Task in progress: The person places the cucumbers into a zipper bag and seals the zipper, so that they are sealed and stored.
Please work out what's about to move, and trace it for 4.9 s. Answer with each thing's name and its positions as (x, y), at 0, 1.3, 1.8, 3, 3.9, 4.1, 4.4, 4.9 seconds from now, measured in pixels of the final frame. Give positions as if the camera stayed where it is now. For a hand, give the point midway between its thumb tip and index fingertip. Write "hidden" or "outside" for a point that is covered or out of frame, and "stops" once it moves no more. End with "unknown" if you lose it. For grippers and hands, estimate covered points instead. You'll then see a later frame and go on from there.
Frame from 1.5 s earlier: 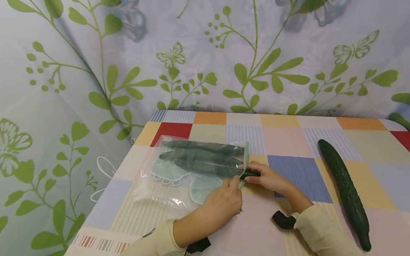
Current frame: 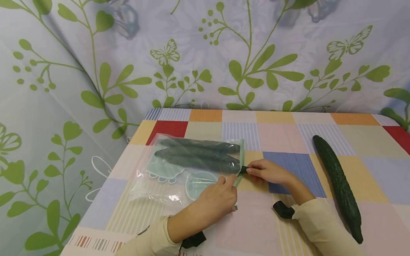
right hand: (252, 175) (240, 174) (240, 175) (243, 178) (316, 185) (341, 184) (345, 194) (352, 194)

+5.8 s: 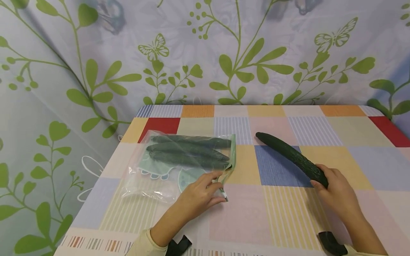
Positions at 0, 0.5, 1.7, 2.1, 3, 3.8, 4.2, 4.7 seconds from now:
dark green cucumber: (301, 161) (284, 167) (279, 169) (274, 173) (248, 177) (193, 165) (193, 171) (200, 172)
right hand: (318, 174) (305, 177) (303, 180) (297, 183) (277, 181) (226, 172) (224, 176) (239, 176)

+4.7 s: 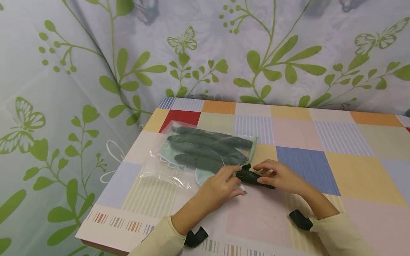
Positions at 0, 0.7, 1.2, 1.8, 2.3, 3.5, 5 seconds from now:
clear zipper bag with green seal: (198, 156) (201, 156) (201, 155) (201, 157) (202, 158) (201, 158) (205, 167)
dark green cucumber: (222, 167) (222, 165) (207, 160) (200, 159) stops
left hand: (244, 188) (245, 195) (245, 194) (244, 194) (244, 195) (244, 198) (265, 218)
right hand: (259, 176) (266, 184) (251, 178) (243, 177) (248, 179) (252, 169) (264, 214)

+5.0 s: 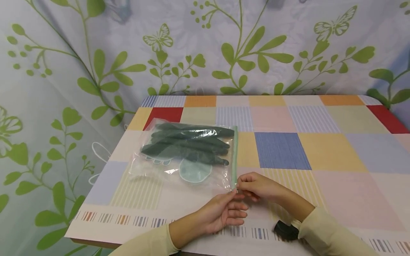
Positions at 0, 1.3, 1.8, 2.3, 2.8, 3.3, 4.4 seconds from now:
left hand: (245, 194) (252, 191) (250, 190) stops
right hand: (244, 192) (243, 175) (241, 165) (240, 160) (240, 155) (240, 141) (239, 135)

